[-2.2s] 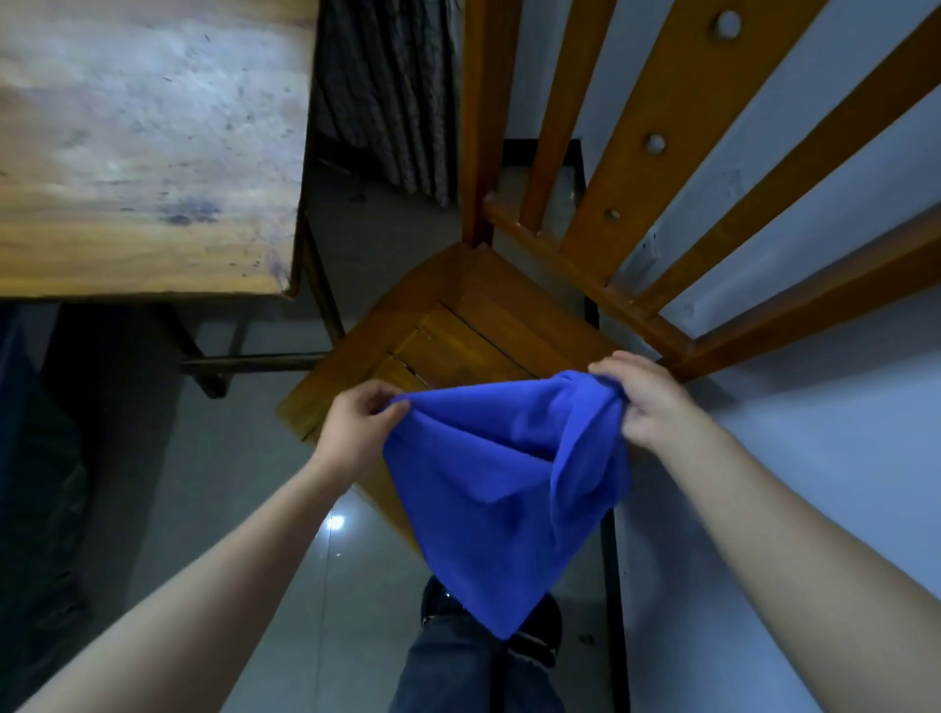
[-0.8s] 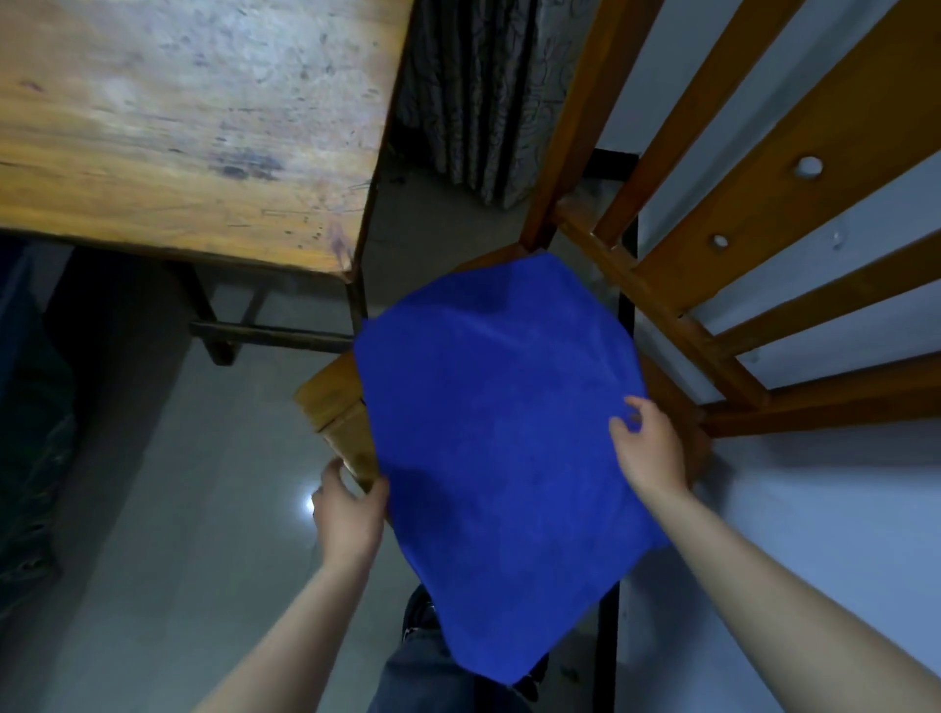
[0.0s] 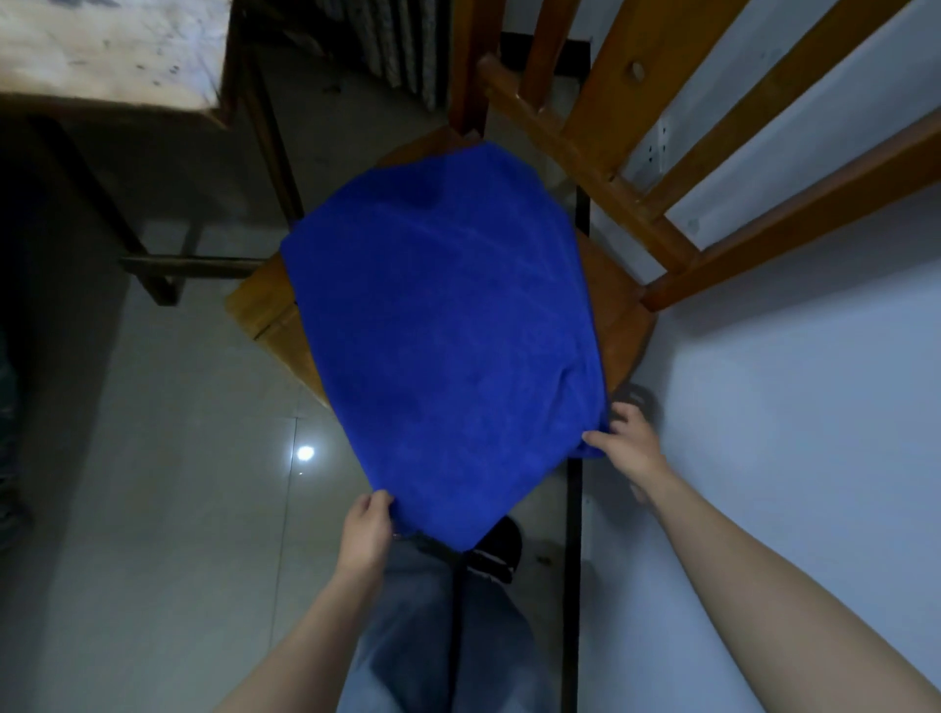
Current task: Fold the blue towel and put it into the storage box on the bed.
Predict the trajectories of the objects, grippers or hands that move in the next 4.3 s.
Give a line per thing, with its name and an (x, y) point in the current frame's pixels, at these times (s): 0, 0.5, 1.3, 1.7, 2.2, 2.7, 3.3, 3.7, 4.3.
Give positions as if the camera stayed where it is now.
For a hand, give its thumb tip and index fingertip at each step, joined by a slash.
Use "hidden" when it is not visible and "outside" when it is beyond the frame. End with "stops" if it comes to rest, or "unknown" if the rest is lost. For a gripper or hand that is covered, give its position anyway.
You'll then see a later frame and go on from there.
blue towel: (448, 335) (461, 374) (442, 438) (446, 382) (443, 341) (447, 361) (442, 444) (401, 589) outside
left hand: (389, 494)/(396, 504) (372, 536)/(376, 538) (300, 525)/(272, 477) (316, 356)/(265, 303) (398, 523)/(391, 516) (431, 495)/(440, 507) (315, 606)/(277, 592) outside/(116, 709) outside
right hand: (582, 438)/(598, 414) (619, 454)/(603, 455) (597, 492)/(586, 493) (591, 335)/(619, 310) (507, 484)/(539, 455) (552, 506)/(570, 460) (631, 593)/(594, 584) outside outside

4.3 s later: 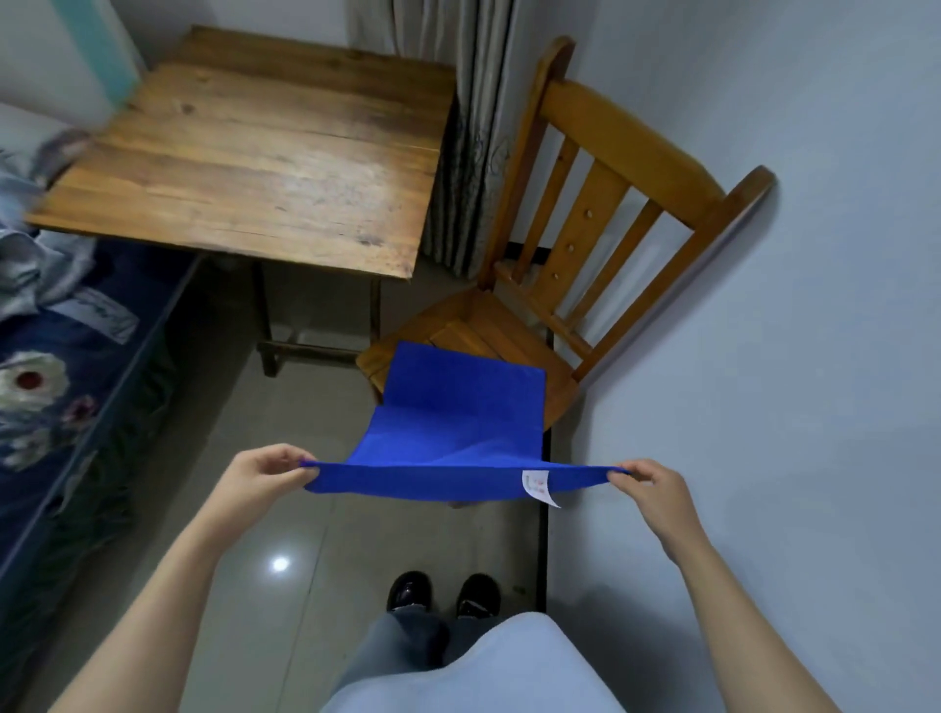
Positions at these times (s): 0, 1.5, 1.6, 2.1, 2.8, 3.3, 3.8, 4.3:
blue towel: (459, 426) (481, 403) (483, 401) (472, 416) (469, 417) (454, 372) (451, 385) (457, 380)
left hand: (314, 475)/(317, 471) (383, 355)/(384, 356) (390, 348)/(391, 349) (396, 350)/(393, 352) (405, 355)/(399, 353) (381, 300)/(383, 297) (380, 441)/(375, 433) (383, 431)/(381, 434)
right hand: (610, 474)/(606, 476) (576, 400)/(575, 404) (573, 394)/(574, 397) (546, 382)/(547, 388) (538, 396)/(541, 399) (521, 317)/(530, 321) (514, 456)/(522, 456) (535, 451)/(537, 451)

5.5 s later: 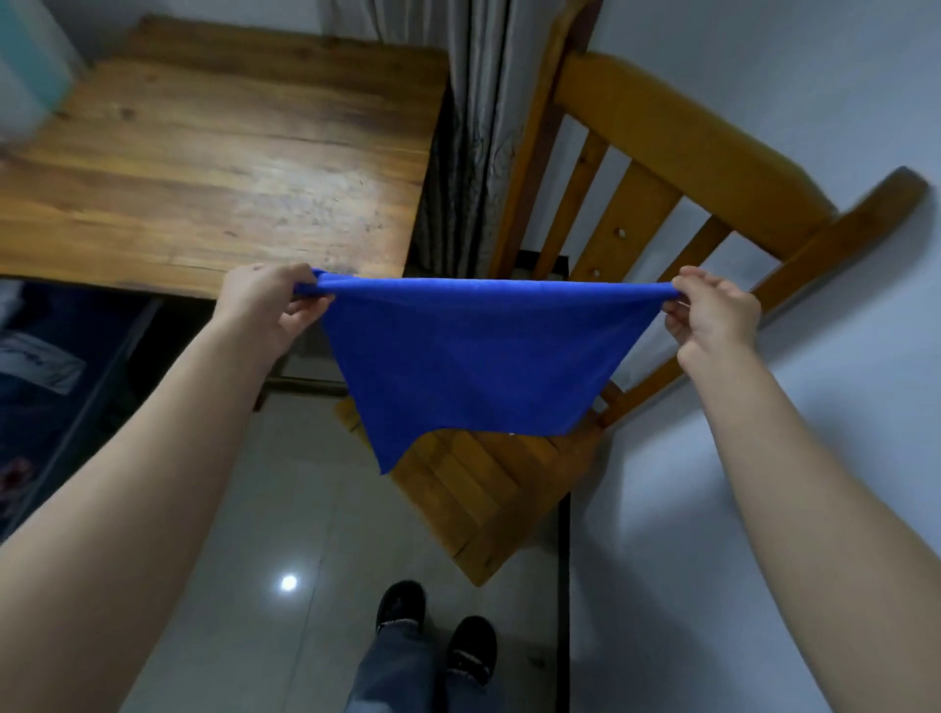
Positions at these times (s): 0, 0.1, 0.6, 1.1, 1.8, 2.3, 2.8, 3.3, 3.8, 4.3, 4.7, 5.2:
blue towel: (478, 353) (470, 348) (475, 462) (471, 477) (473, 471) (473, 463) (473, 467) (465, 470) (465, 476) (469, 432) (471, 430) (467, 404)
left hand: (311, 277)/(308, 270) (308, 278)/(302, 267) (341, 524)/(352, 505) (353, 540)/(360, 534) (363, 459)/(372, 465) (379, 412)/(384, 421) (398, 407)/(397, 406) (363, 473)/(361, 453) (374, 429)/(370, 427) (363, 416)/(370, 408) (327, 417)/(339, 401) (331, 423)/(340, 409)
right hand: (674, 276)/(682, 267) (682, 284)/(692, 274) (624, 517)/(617, 502) (605, 542)/(600, 522) (587, 480)/(582, 477) (580, 437)/(580, 437) (565, 432)/(568, 431) (573, 496)/(569, 478) (561, 442)/(567, 430) (581, 436)/(579, 427) (598, 421)/(602, 428) (595, 459)/(593, 442)

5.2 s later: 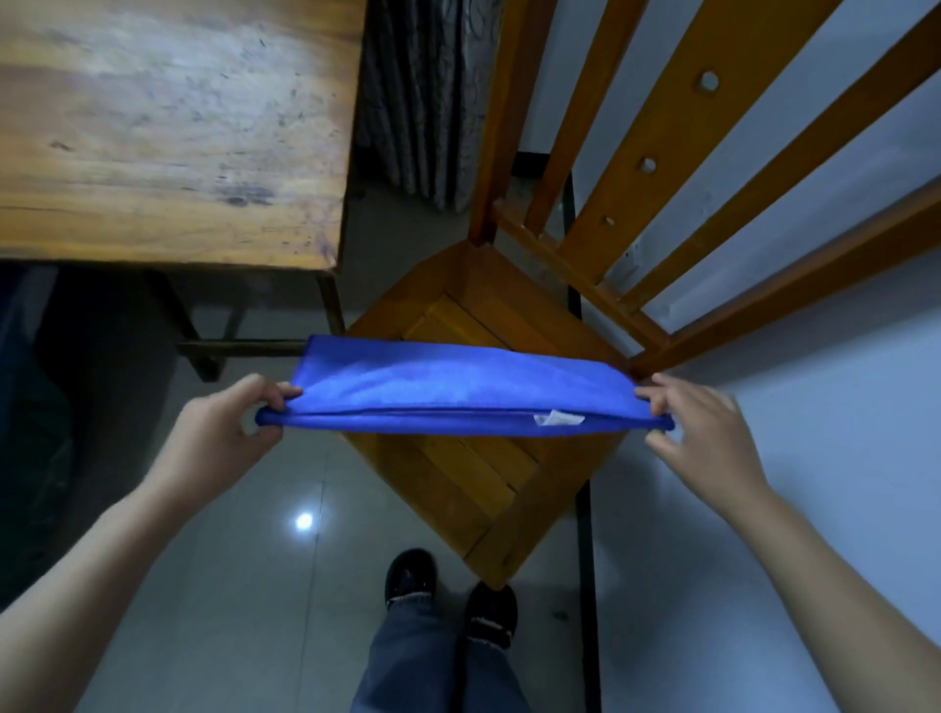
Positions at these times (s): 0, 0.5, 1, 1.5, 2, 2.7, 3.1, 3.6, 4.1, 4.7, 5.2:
blue towel: (465, 387) (471, 481) (477, 374) (475, 435) (503, 443) (446, 432) (445, 432) (427, 431) stops
left hand: (270, 431)/(278, 412) (316, 559)/(327, 548) (304, 399)/(292, 398) (342, 540)/(358, 493) (377, 464)/(390, 413) (371, 402)/(383, 398) (415, 387)/(405, 376) (422, 435)/(409, 402) (415, 467)/(398, 433) (381, 498)/(380, 504) (424, 514)/(405, 464)
right hand: (648, 443)/(649, 424) (610, 540)/(606, 526) (642, 386)/(640, 374) (600, 458)/(617, 448) (620, 443)/(629, 459) (397, 445)/(407, 433) (391, 486)/(398, 472) (429, 448)/(448, 396) (445, 483)/(442, 431) (442, 454)/(439, 415) (450, 468)/(466, 429)

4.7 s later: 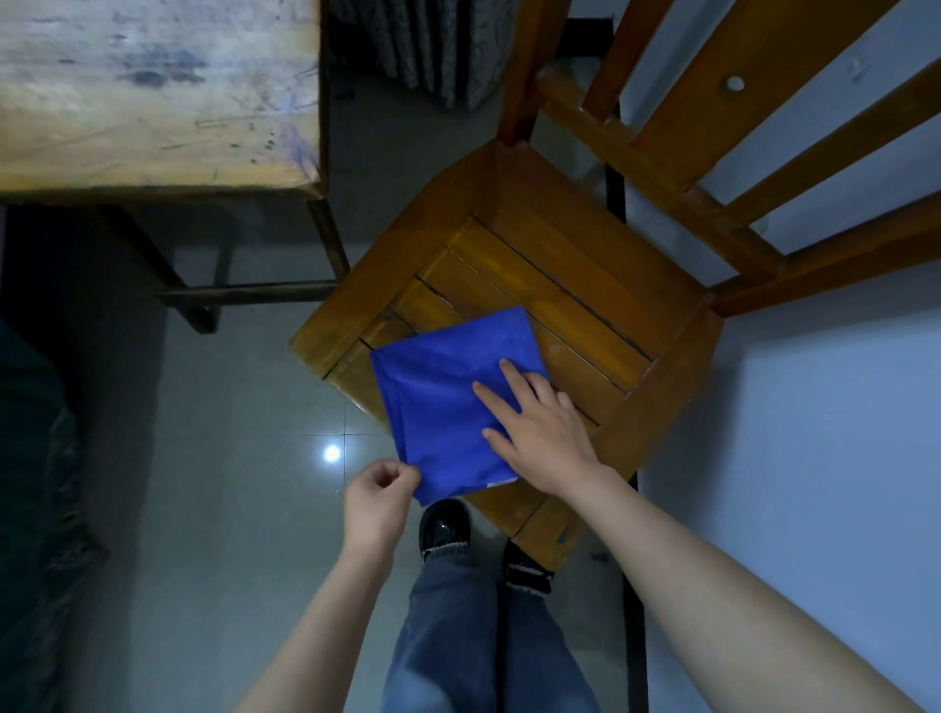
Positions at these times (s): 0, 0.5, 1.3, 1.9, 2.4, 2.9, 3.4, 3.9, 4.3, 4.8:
blue towel: (459, 404) (459, 399) (478, 471) (918, 404) hidden hidden hidden hidden hidden hidden
left hand: (411, 477)/(412, 488) (463, 491)/(436, 434) (410, 554)/(437, 511) unknown
right hand: (482, 423)/(474, 374) (492, 439)/(507, 389) (516, 546)/(503, 524) unknown

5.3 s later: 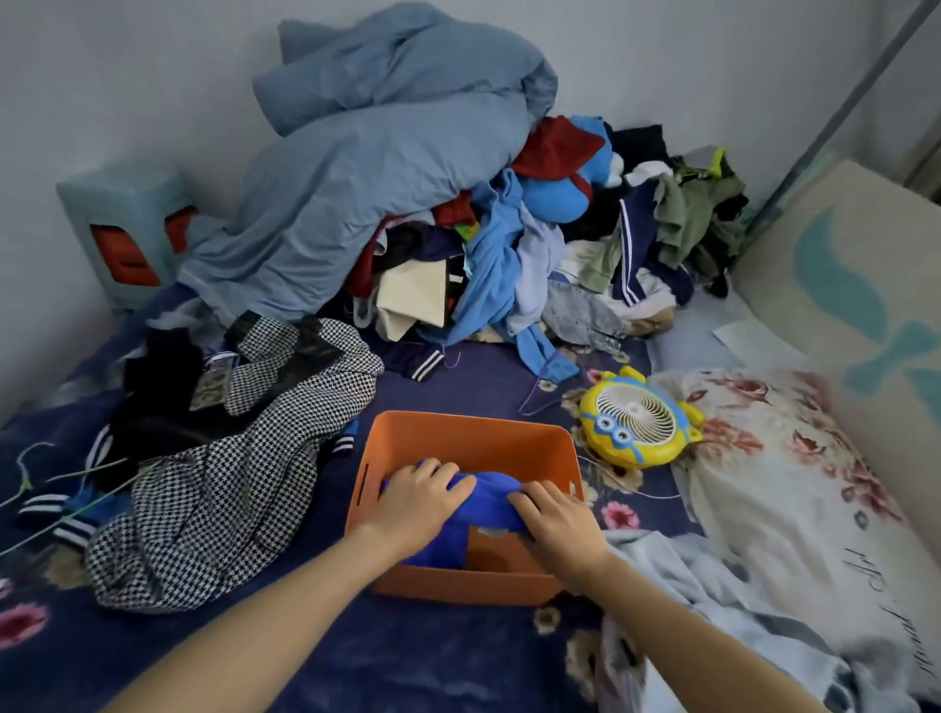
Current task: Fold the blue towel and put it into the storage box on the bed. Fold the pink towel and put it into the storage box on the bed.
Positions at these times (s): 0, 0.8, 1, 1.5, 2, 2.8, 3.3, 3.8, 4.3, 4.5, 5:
blue towel: (482, 503) (420, 514) (424, 518) (424, 518) (424, 518) (424, 518) hidden hidden hidden hidden hidden
left hand: (416, 526)/(449, 500) (396, 554)/(414, 507) (430, 549)/(421, 504) (423, 546)/(420, 507) (429, 474)/(426, 436) outside unknown
right hand: (527, 548)/(516, 512) (437, 542)/(442, 528) (436, 544)/(441, 522) (437, 538)/(435, 498) (497, 486)/(495, 460) (296, 626)/(234, 578) unknown

